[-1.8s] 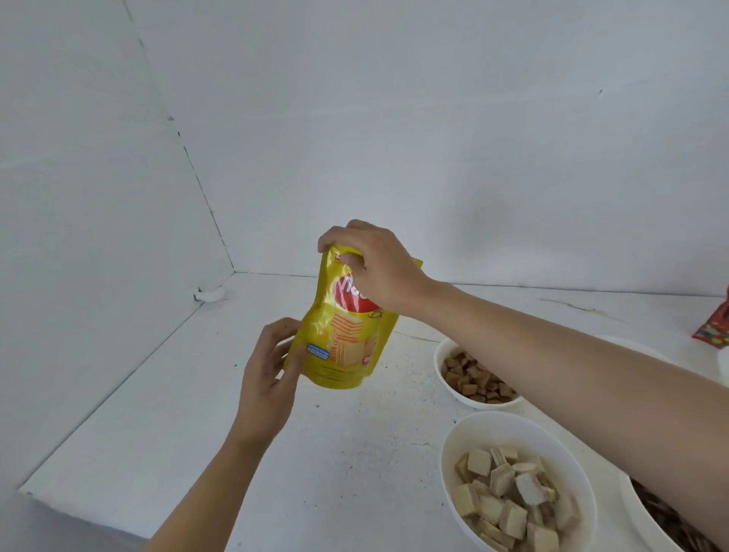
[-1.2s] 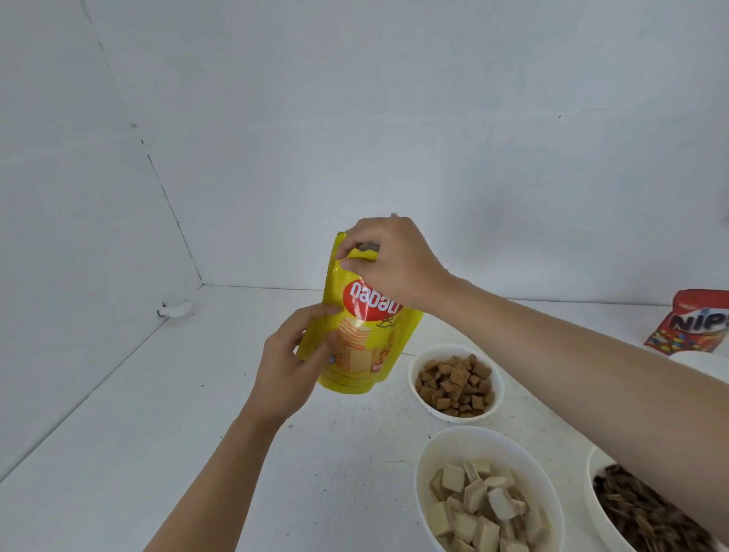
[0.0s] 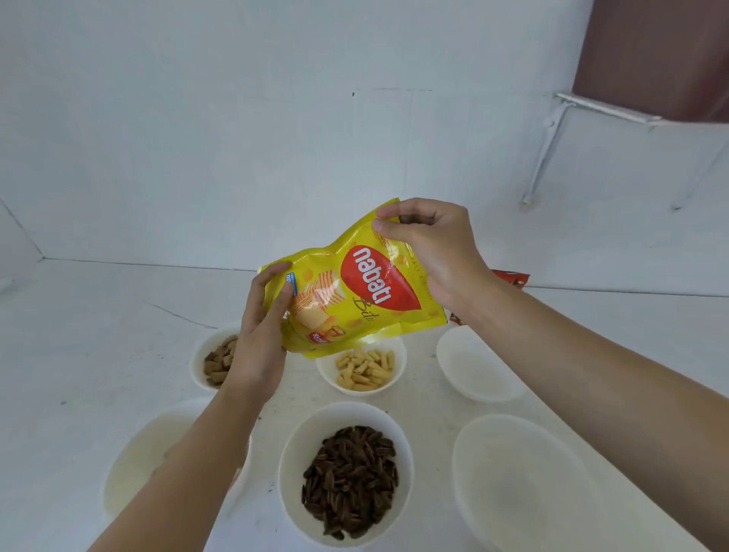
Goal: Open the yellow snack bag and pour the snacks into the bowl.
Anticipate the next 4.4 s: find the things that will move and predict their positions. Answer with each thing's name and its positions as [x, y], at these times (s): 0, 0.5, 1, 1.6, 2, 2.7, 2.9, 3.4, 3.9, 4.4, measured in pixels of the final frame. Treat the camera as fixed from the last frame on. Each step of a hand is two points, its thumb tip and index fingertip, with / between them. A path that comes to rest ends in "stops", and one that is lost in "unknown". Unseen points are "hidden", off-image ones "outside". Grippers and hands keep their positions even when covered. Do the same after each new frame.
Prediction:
yellow Nabati snack bag: [347, 288] [392, 321] [439, 387] [491, 421] [499, 434] [495, 445] [499, 446] stops
left hand: [290, 281]/[293, 264] [327, 293]/[327, 279] [370, 348]/[377, 330] [436, 369]/[453, 357] [435, 387]/[459, 373] [441, 392]/[467, 377] [440, 395]/[468, 378] [457, 389]/[476, 369] [459, 389]/[478, 367] [462, 379]/[486, 363]
right hand: [376, 229]/[379, 218] [443, 265]/[446, 259] [499, 345]/[497, 338] [539, 392]/[544, 387] [539, 405]/[545, 398] [532, 413]/[544, 410] [536, 412]/[545, 408] [545, 414]/[560, 413] [543, 414]/[558, 413] [539, 415]/[547, 414]

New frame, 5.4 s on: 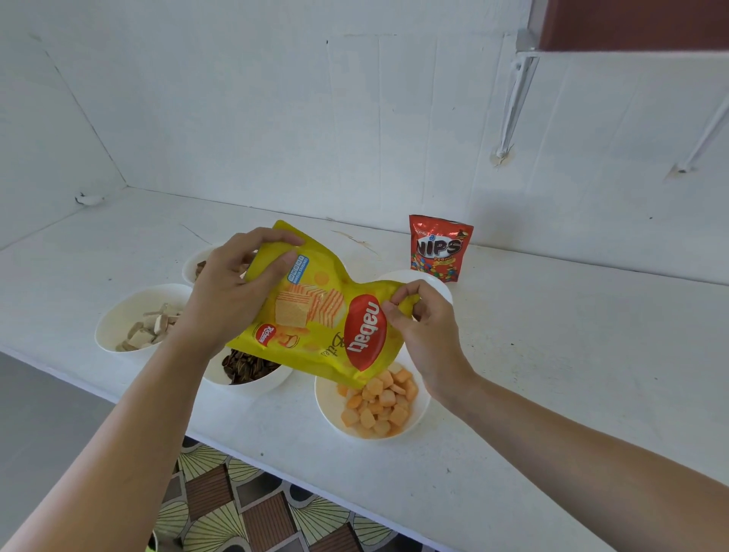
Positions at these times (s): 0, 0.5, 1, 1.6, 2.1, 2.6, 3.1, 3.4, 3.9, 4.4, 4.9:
yellow Nabati snack bag: [321, 310] [324, 308] [327, 317] [323, 294] [316, 269] [325, 301] [327, 307] [335, 295] [334, 294] [333, 299] [293, 270]
left hand: [295, 250]/[301, 238] [319, 264]/[321, 232] [329, 273]/[332, 244] [325, 239]/[324, 210] [318, 215]/[318, 174] [329, 259]/[343, 209] [334, 265]/[351, 211] [317, 285]/[313, 222] [322, 272]/[311, 261] [289, 270]/[293, 261] [247, 265]/[200, 223]
right hand: [385, 299]/[390, 304] [383, 308]/[392, 316] [386, 320]/[394, 327] [387, 293]/[394, 305] [391, 285]/[400, 292] [388, 303]/[404, 319] [359, 308]/[363, 294] [373, 292]/[373, 289] [368, 285]/[380, 291] [379, 300]/[390, 282] [358, 266]/[363, 251]

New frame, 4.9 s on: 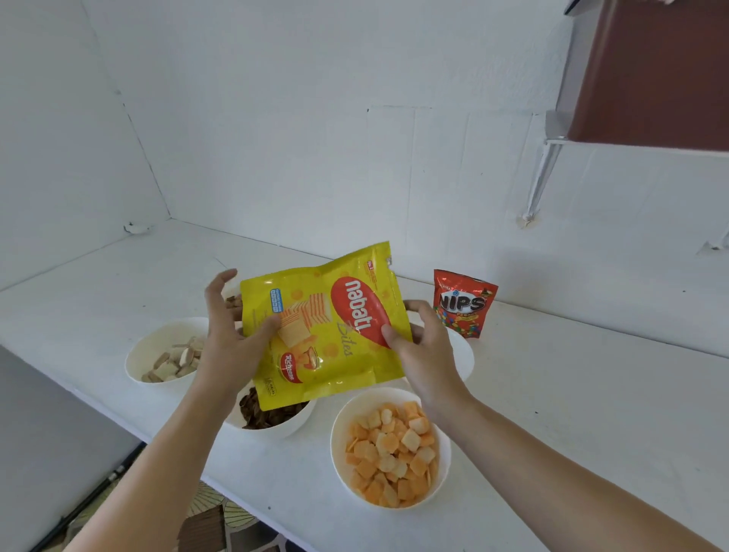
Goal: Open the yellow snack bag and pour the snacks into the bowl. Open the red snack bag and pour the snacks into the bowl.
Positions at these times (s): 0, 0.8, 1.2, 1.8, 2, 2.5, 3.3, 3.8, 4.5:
yellow Nabati snack bag: [325, 326] outside outside outside outside outside outside outside hidden
left hand: [280, 313]/[242, 272] outside outside outside outside outside outside outside [347, 227]/[341, 225]
right hand: [384, 323]/[391, 308] [34, 323]/[16, 316] outside outside outside outside outside/[5, 547] outside [389, 234]/[398, 227]

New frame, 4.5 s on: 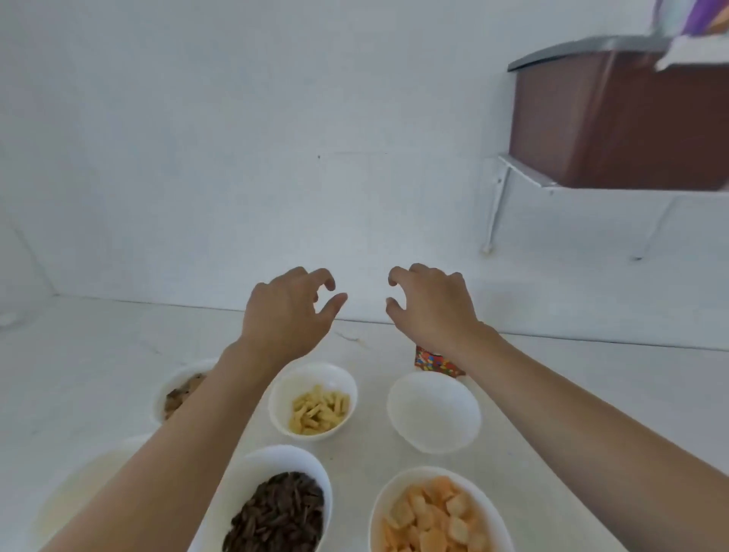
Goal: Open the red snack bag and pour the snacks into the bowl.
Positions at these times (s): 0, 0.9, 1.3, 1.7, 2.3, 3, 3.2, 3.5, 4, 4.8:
red Nips candy bag: [439, 359] [446, 341] [433, 300] [321, 285] [31, 362] [29, 431] stops
left hand: [344, 293]/[332, 291] [429, 320]/[431, 316] [408, 274]/[412, 271] [290, 233]/[294, 237] outside/[11, 312] outside/[12, 394] [18, 389]/[23, 390] [21, 395]/[36, 389] [18, 393]/[37, 389] [25, 391]/[35, 391]
right hand: [389, 293]/[394, 283] [468, 327]/[465, 321] [461, 292]/[462, 284] [346, 238]/[343, 237] [71, 304]/[75, 312] [65, 386]/[62, 389] [70, 389]/[60, 391] [69, 386]/[62, 388] [68, 384]/[55, 391] [59, 392]/[58, 391]

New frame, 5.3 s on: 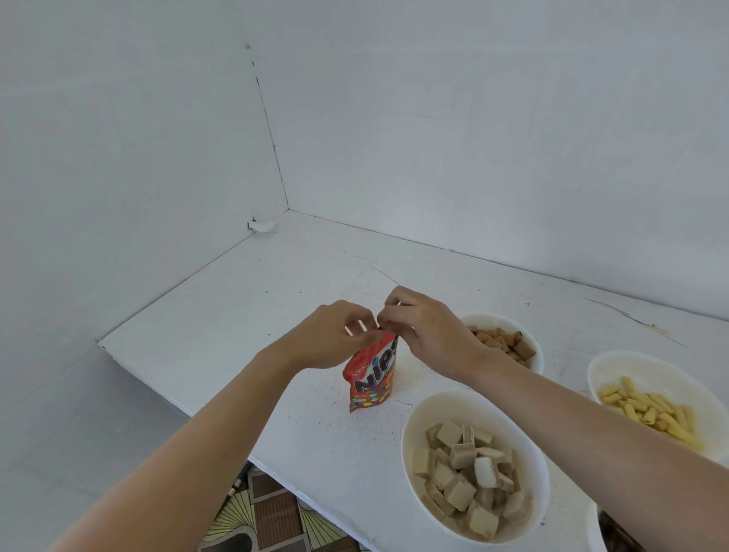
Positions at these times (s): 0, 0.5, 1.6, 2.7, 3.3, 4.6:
red Nips candy bag: [372, 370] [373, 380] [377, 381] [367, 371] [362, 376] [344, 370]
left hand: [385, 328]/[377, 337] [368, 332]/[366, 349] [364, 340]/[357, 348] [331, 323]/[351, 329] [327, 327]/[335, 330] [330, 371]/[335, 373]
right hand: [391, 321]/[383, 327] [378, 335]/[376, 334] [381, 357]/[373, 357] [373, 336]/[389, 341] [366, 364]/[371, 357] [336, 363]/[327, 367]

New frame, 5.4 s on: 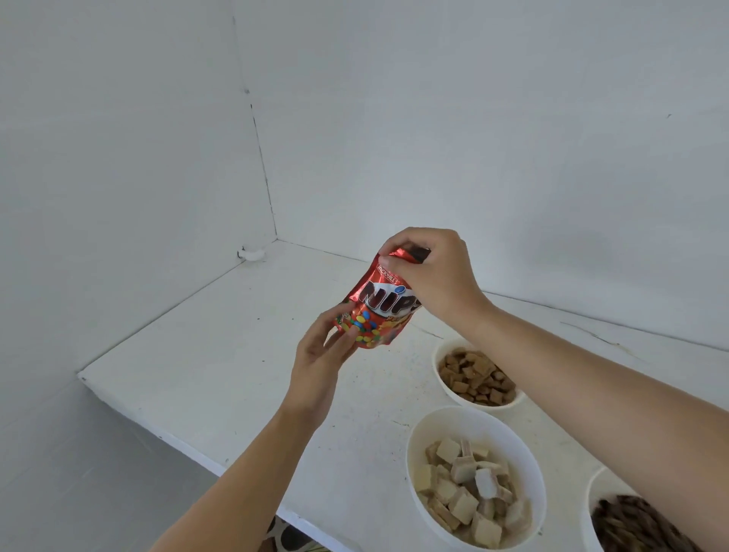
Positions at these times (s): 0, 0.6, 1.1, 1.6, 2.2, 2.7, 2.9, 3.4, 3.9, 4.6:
red Nips candy bag: [383, 300] [473, 298] [653, 316] outside outside outside outside outside outside outside
left hand: [355, 329]/[355, 307] [435, 297]/[437, 279] [591, 308]/[595, 289] outside outside outside outside outside outside outside
right hand: [387, 254]/[383, 254] [503, 251]/[498, 243] [697, 279]/[693, 267] outside outside outside outside outside outside outside

